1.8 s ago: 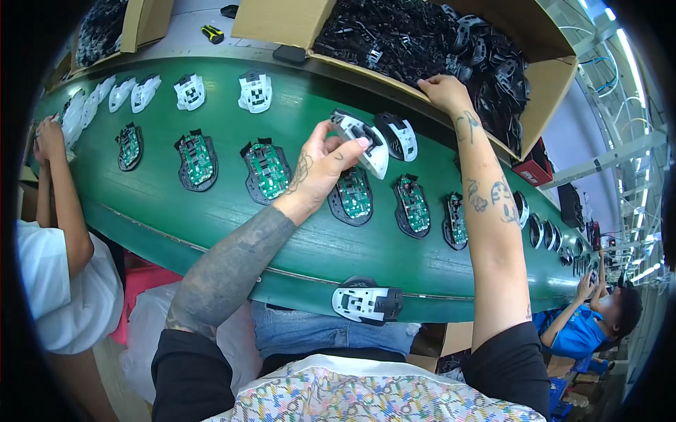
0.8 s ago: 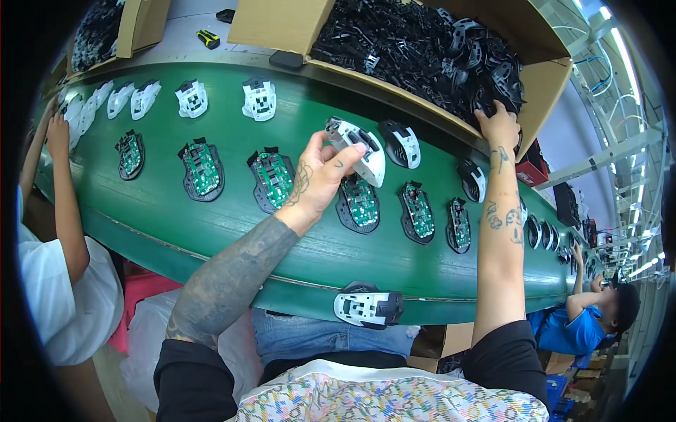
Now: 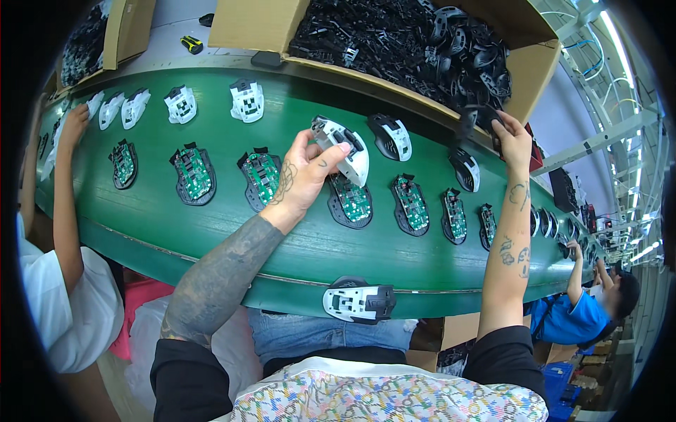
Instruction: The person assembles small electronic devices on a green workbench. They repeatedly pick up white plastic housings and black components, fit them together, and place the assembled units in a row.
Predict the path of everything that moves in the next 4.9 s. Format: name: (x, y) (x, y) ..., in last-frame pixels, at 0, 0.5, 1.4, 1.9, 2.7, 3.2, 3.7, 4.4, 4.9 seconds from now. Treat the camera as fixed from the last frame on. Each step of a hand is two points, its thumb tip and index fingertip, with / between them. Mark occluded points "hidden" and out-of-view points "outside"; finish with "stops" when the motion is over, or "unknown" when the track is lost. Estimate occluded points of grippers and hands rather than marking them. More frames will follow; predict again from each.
white mouse housing: (344, 149) (347, 152) (341, 154) (335, 153) (317, 131) (349, 119) stops
white mouse housing: (246, 100) (246, 100) (246, 100) (246, 100) (246, 100) (249, 91) (264, 103) (274, 135) (307, 163)
black mouse side cover: (486, 118) (393, 139) (376, 151) (342, 149) (313, 135) (349, 129) stops
small black button piece: hidden hidden hidden hidden hidden hidden hidden (408, 85) (347, 163)
left hand: (344, 145)/(334, 133) (335, 142)/(340, 142) (334, 139)/(336, 140) (335, 140)/(332, 130) (299, 112)/(306, 111) (224, 99)/(234, 98) (267, 96)/(275, 89) (273, 112)/(297, 105) (326, 139)/(334, 118)
right hand: (495, 120)/(497, 112) (415, 140)/(408, 126) (379, 168)/(371, 151) (360, 168)/(360, 141) (335, 151)/(336, 129) (251, 113)/(282, 85) (303, 112)/(296, 106) (400, 86)/(403, 75) (351, 167)/(345, 147)

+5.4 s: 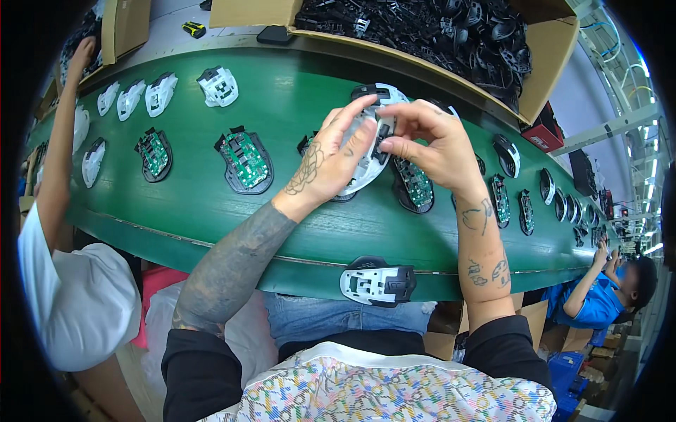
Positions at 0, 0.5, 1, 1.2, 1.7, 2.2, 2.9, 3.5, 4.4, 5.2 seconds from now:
white mouse housing: (364, 153) (365, 130) (363, 131) (375, 140) (368, 150) (374, 145) (361, 130) (349, 104) stops
white mouse housing: (218, 87) (218, 87) (218, 87) (218, 87) (218, 87) (218, 87) (218, 87) (233, 79) (380, 149) (377, 175)
black mouse side cover: (478, 165) (472, 158) (461, 124) (429, 161) (396, 155) (381, 147) (360, 135) (364, 110) stops
small black button piece: (381, 141) (366, 123) (362, 122) (374, 132) hidden hidden hidden hidden hidden hidden
small black button piece: hidden hidden hidden hidden hidden hidden hidden hidden (421, 151) (398, 172)
left hand: (378, 130)/(372, 98) (367, 133)/(352, 99) (355, 118)/(355, 108) (371, 129)/(362, 110) (381, 137)/(367, 115) (372, 141)/(366, 116) (333, 94)/(346, 104) (250, 78)/(211, 66) (375, 135)/(382, 125) (390, 164)/(385, 139)
right hand: (387, 146)/(384, 116) (484, 161)/(488, 154) (452, 149)/(447, 137) (411, 177)/(405, 168) (390, 181)/(396, 175) (379, 183)/(379, 151) (370, 155)/(371, 128) (376, 33)/(379, 27) (429, 152)/(418, 130) (400, 178)/(406, 154)

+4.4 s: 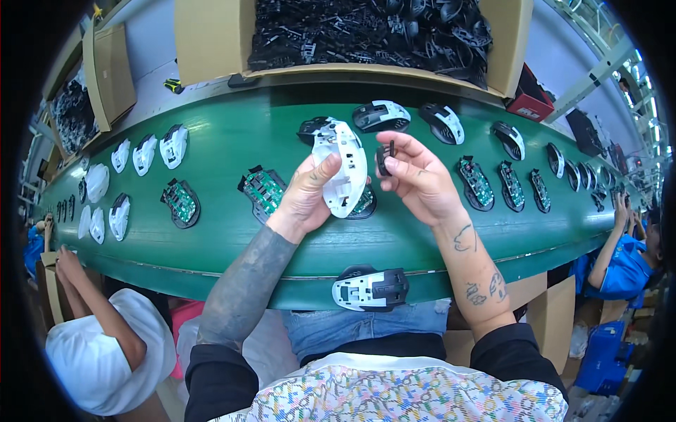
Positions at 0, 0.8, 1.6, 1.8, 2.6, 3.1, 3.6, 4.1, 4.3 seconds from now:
white mouse housing: (313, 130) (313, 130) (313, 130) (342, 128) (348, 117) stops
white mouse housing: (341, 167) (349, 189) (325, 146) (299, 135) (290, 137) (307, 141) (318, 141) (338, 153) (345, 159)
black mouse side cover: hidden hidden hidden hidden hidden (477, 60) (498, 71) (379, 156) (374, 155)
small black button piece: (386, 158) (372, 182) (330, 137) (305, 125) (292, 125) (310, 130) (323, 131) (345, 140) hidden
left hand: (336, 155)/(351, 143) (361, 176)/(360, 154) (325, 148)/(324, 120) (298, 132)/(301, 116) (277, 128)/(286, 123) (294, 130)/(303, 125) (307, 133)/(313, 125) (338, 143)/(326, 131) (348, 152)/(330, 133)
right hand: (392, 158)/(380, 141) (374, 186)/(377, 164) (371, 136)/(378, 113) (341, 146)/(345, 114) (371, 50)/(372, 47) (465, 61)/(478, 51) (506, 83)/(505, 72) (389, 169)/(382, 163) (383, 173)/(376, 166)

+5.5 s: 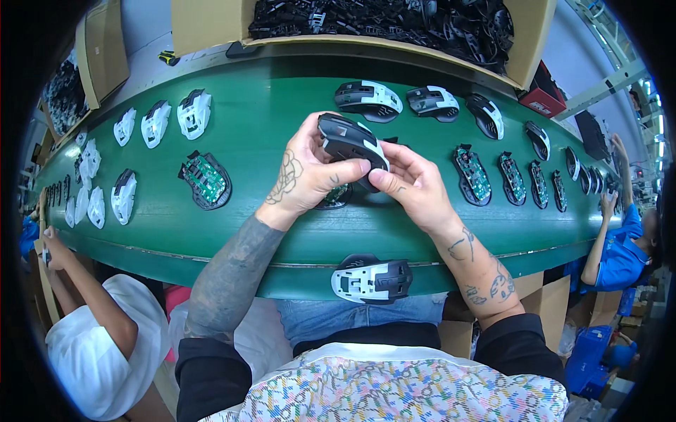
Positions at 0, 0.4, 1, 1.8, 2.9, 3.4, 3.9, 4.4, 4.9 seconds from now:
white mouse housing: (353, 146) (347, 141) (340, 84) stops
white mouse housing: (193, 113) (193, 113) (207, 102) (368, 146) (350, 145) (362, 145) (356, 136) (348, 129) (364, 143)
black mouse side cover: (350, 151) (344, 148) (296, 104) stops
black mouse side cover: hidden hidden hidden hidden hidden hidden hidden (485, 60) (393, 132)
small black button piece: hidden hidden hidden (392, 121) (379, 142) (387, 144) (358, 126) (351, 115) (359, 118)
left hand: (366, 164)/(349, 124) (328, 122)/(345, 118) (223, 112)/(193, 99) (362, 122)/(384, 130) (378, 162)/(340, 121) (384, 166)/(342, 116) (353, 143)/(347, 111) (337, 117)/(344, 110) (364, 133)/(356, 114)
right hand: (372, 176)/(371, 144) (366, 170)/(366, 136) (353, 32)/(356, 29) (409, 133)/(405, 120) (389, 155)/(385, 146) (388, 159)/(381, 126) (468, 65)/(483, 49) (472, 80)/(463, 74) (395, 160)/(392, 148)

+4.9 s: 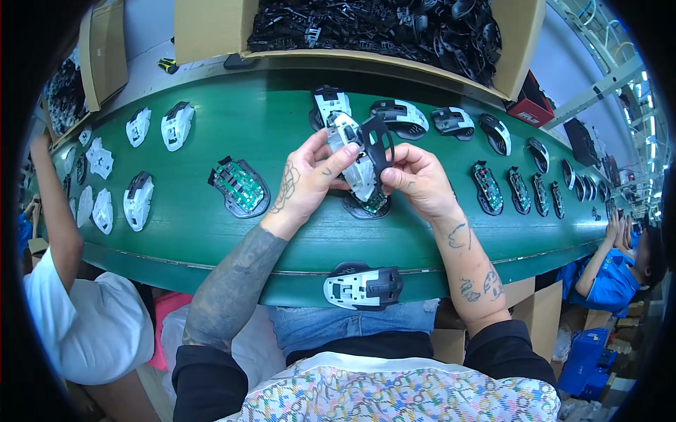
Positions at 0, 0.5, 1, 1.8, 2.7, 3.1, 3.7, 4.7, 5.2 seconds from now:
white mouse housing: (353, 156) (347, 144) (347, 145) (349, 149) (283, 109) stops
white mouse housing: (177, 126) (177, 126) (177, 126) (177, 126) (191, 110) (235, 93) (336, 133) (343, 131) (345, 137)
black mouse side cover: (377, 146) (390, 145) (373, 142) (347, 157) (273, 121) stops
small black button piece: hidden hidden hidden hidden hidden hidden (403, 94) (359, 127) (349, 129)
left hand: (353, 147)/(347, 129) (349, 146)/(330, 119) (351, 148)/(333, 120) (354, 171)/(337, 132) (206, 110)/(178, 99) (227, 86)/(239, 80) (353, 126)/(350, 117) (360, 147)/(337, 119) (352, 144)/(333, 118)
right hand: (382, 172)/(380, 161) (395, 157)/(391, 157) (385, 160)/(379, 154) (366, 177)/(363, 147) (368, 165)/(370, 149) (367, 53)/(382, 32) (411, 89)/(411, 80) (366, 177)/(374, 141) (433, 55)/(446, 51)

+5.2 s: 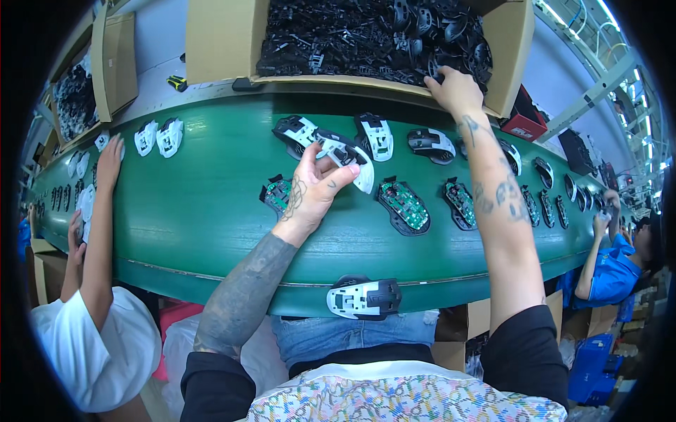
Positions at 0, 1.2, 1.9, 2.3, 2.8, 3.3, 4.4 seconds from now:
white mouse housing: (345, 160) (356, 168) (353, 165) (354, 171) (352, 171) (352, 173) (258, 140)
black mouse side cover: hidden (442, 84) (402, 138) (376, 160) (356, 171) (354, 178) (250, 150)
left hand: (354, 167)/(338, 143) (357, 167)/(348, 149) (342, 157)/(350, 150) (353, 161)/(343, 148) (357, 175)/(344, 146) (362, 182)/(349, 155) (205, 128)/(187, 114)
right hand: (431, 81)/(443, 76) (435, 83)/(449, 75) (406, 165)/(396, 160) (391, 185)/(387, 178) (375, 192)/(379, 173) (372, 195)/(369, 174) (383, 86)/(390, 74)

